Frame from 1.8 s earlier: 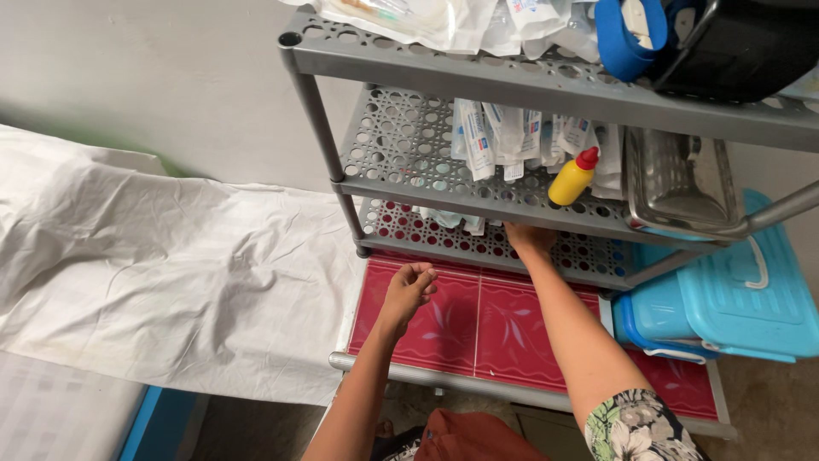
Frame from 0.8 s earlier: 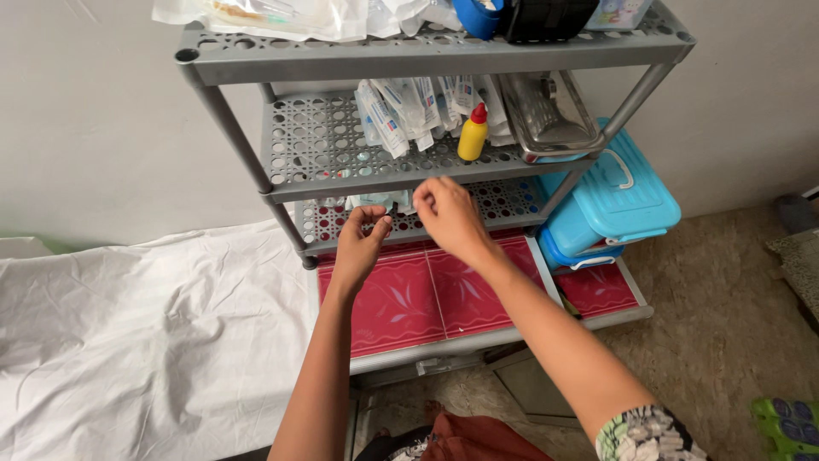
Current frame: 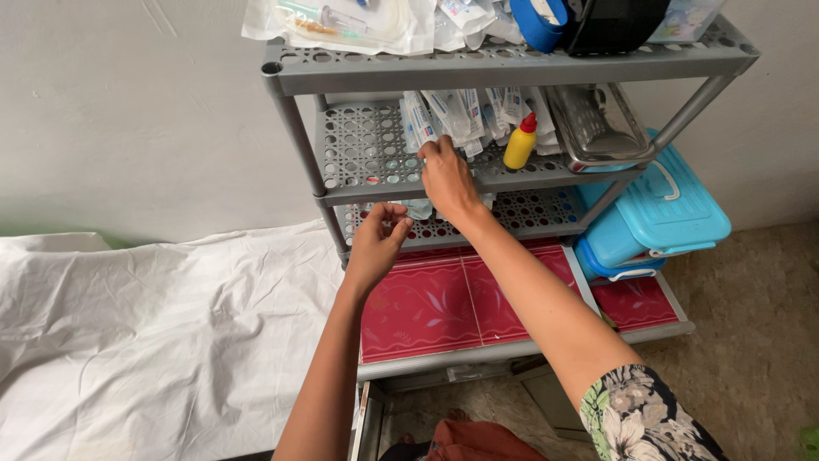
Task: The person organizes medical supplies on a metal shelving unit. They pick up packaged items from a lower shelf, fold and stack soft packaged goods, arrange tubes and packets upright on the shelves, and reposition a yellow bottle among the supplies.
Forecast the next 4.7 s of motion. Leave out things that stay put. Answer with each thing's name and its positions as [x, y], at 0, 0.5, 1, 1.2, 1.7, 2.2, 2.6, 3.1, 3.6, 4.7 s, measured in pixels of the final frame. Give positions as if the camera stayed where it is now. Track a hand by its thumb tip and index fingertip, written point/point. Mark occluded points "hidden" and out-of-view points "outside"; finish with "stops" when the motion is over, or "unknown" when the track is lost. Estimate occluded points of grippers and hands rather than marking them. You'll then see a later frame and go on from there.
bunch of white syringe packets: [417, 123] [420, 125] [411, 132] [409, 133] [401, 128] [390, 128] [390, 128] [394, 118] [397, 128] [371, 148]
left hand: [409, 219]/[404, 212] [428, 125]/[394, 113] [392, 118]/[367, 95] [390, 129]/[391, 116] [396, 126]/[371, 126] [390, 150]/[379, 157] [403, 179]/[378, 162] [373, 213]/[355, 196] [397, 184]/[385, 184] [392, 157]/[367, 131]
right hand: [428, 165]/[425, 154] [461, 199]/[463, 189] [462, 206]/[462, 200] [455, 206]/[455, 199] [454, 205]/[454, 198] [426, 187]/[424, 184] [401, 149]/[394, 156] [374, 146]/[411, 118] [404, 156]/[415, 137] [444, 134]/[444, 130]

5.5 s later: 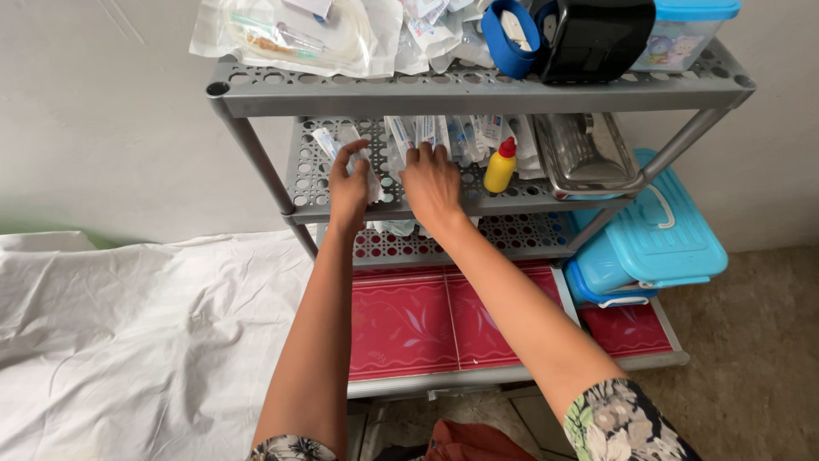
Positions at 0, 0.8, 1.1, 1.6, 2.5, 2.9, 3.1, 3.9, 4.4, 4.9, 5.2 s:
bunch of white syringe packets: [343, 159] [340, 157] [344, 154] [363, 163] [371, 160] [370, 160] [375, 174] [378, 206] [413, 292] [445, 253] [437, 248]
short white syringe packet: hidden hidden hidden hidden hidden hidden hidden [430, 199] [479, 267] [481, 229] [471, 223]
left hand: [366, 159]/[365, 136] [368, 148]/[370, 151] [371, 147]/[368, 158] [379, 158]/[346, 137] [388, 153]/[371, 153] [383, 143]/[375, 155] [377, 139]/[382, 149] [385, 193]/[385, 183] [426, 288]/[424, 271] [455, 218]/[447, 211] [439, 214]/[421, 202]
right hand: [403, 176]/[417, 157] [398, 142]/[413, 138] [384, 178]/[393, 176] [394, 155]/[418, 128] [390, 162]/[417, 113] [388, 154]/[403, 113] [377, 172]/[384, 104] [428, 189]/[416, 169] [462, 254]/[459, 251] [470, 197]/[476, 194] [461, 180]/[476, 168]

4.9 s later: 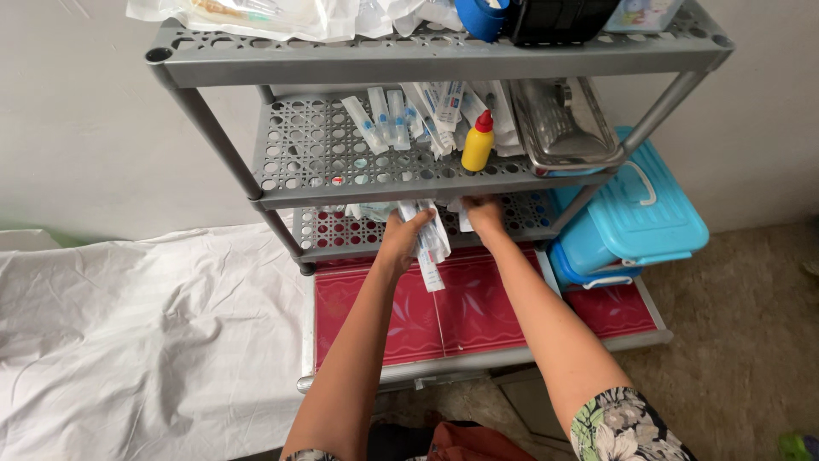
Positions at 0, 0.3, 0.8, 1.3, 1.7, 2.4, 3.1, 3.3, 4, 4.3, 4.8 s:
bunch of white syringe packets: [426, 238] [418, 235] [403, 238] [393, 244] [373, 249] [388, 278] [421, 257] [411, 260] [416, 252] [406, 257] [361, 274]
white syringe packet: hidden hidden hidden hidden hidden [420, 257] [477, 216] [476, 209] stops
white syringe packet: hidden hidden hidden hidden hidden hidden hidden hidden hidden [413, 233] [373, 248]
left hand: [435, 203]/[428, 197] [420, 199]/[402, 188] [401, 202]/[389, 195] [397, 215]/[396, 214] [383, 239]/[381, 233] [397, 253]/[400, 249] [427, 232]/[426, 230] [416, 234]/[414, 232] [420, 222]/[417, 222] [410, 229]/[409, 227] [368, 246]/[373, 241]
right hand: [451, 181]/[458, 178] [442, 164]/[457, 152] [437, 170]/[446, 163] [420, 211]/[418, 214] [380, 261]/[382, 252] [419, 268]/[415, 263] [458, 216]/[459, 219] [454, 194]/[460, 196] [430, 229]/[418, 231] [417, 252]/[409, 254] [388, 265]/[379, 268]

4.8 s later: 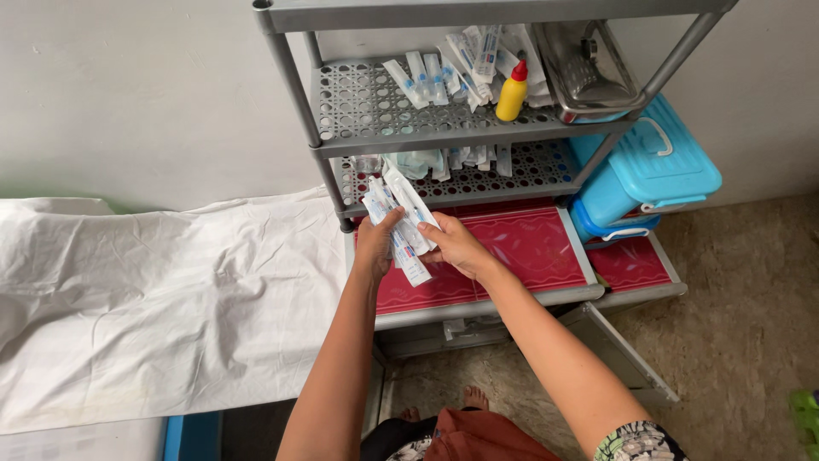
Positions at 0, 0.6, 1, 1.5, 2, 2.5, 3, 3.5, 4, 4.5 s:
bunch of white syringe packets: [395, 232] [407, 232] [411, 219] [416, 214] [419, 220] [386, 237] [350, 120] [338, 108] [364, 142] [397, 174]
white syringe packet: [409, 202] [475, 180] [457, 171] [458, 173] [482, 157] stops
clear-fronted syringe packet: hidden hidden hidden hidden [430, 210] [412, 218] [385, 118] [362, 89] [370, 82] [370, 82]
long syringe packet with blue print: hidden hidden hidden hidden hidden hidden hidden hidden [393, 159] [435, 182]
left hand: [402, 204]/[405, 202] [409, 202]/[412, 204] [414, 194]/[412, 196] [421, 187]/[417, 193] [428, 198]/[419, 201] [399, 221]/[382, 217] [372, 119]/[331, 105] [353, 98]/[351, 96] [386, 147]/[386, 141] [417, 187]/[419, 176]
right hand: [420, 223]/[411, 227] [466, 188]/[463, 189] [446, 156]/[449, 159] [443, 166]/[447, 169] [438, 225]/[432, 225] [433, 236]/[424, 234] [393, 136]/[384, 108] [356, 80]/[358, 78] [393, 175]/[393, 159] [430, 204]/[426, 189]

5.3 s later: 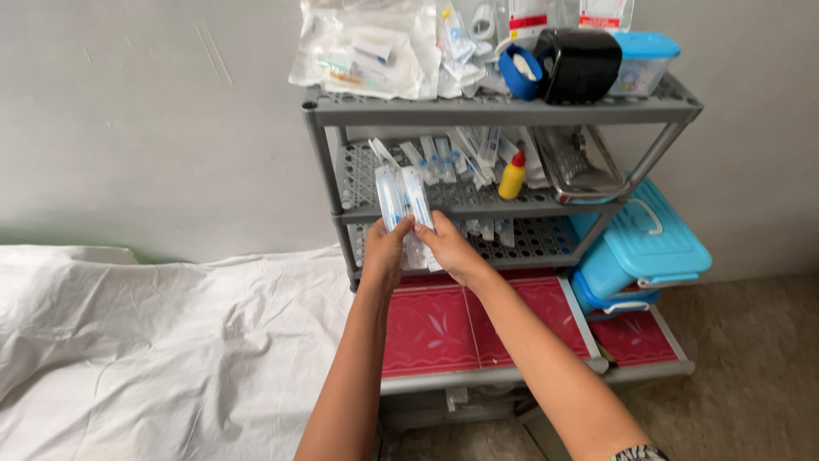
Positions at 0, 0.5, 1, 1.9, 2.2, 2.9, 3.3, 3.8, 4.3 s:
bunch of white syringe packets: [392, 206] [374, 168] [374, 166] [398, 175] stops
long syringe packet with blue print: [420, 213] [408, 173] [412, 163] [423, 172] [427, 165] [415, 165] stops
left hand: [411, 216]/[414, 211] [393, 175]/[377, 172] [397, 171]/[367, 171] [396, 169]/[382, 159] [415, 175]/[382, 158] [412, 129]/[404, 131] [400, 114]/[385, 95] [392, 100]/[385, 79] [414, 85]/[413, 65]
right hand: [417, 224]/[411, 224] [401, 184]/[407, 180] [404, 169]/[419, 161] [430, 183]/[430, 176] [440, 180]/[440, 170] [426, 136]/[426, 135] [437, 109]/[439, 100] [460, 89]/[457, 78] [460, 85]/[465, 65]

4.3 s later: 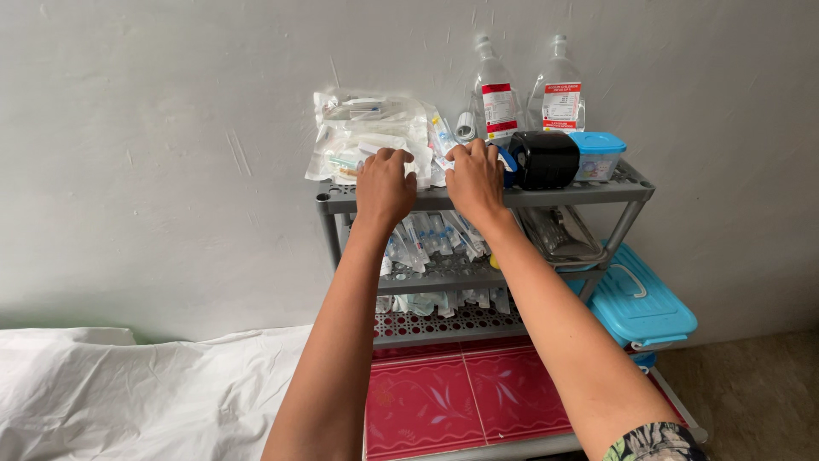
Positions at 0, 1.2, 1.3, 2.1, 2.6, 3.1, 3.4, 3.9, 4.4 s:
left hand: [409, 175]/[408, 159] [410, 179]/[410, 166] [413, 178]/[414, 163] [425, 170]/[427, 155] [421, 167]/[419, 160] [432, 170]/[432, 159] [466, 165]/[468, 144] [460, 167]/[461, 149] [411, 159]/[418, 144]
right hand: [449, 174]/[451, 158] [436, 174]/[432, 149] [435, 172]/[436, 147] [438, 169]/[437, 156] [435, 166]/[435, 154] [447, 164]/[446, 157] [480, 156]/[480, 142] [493, 182]/[519, 142] [491, 179]/[520, 145]

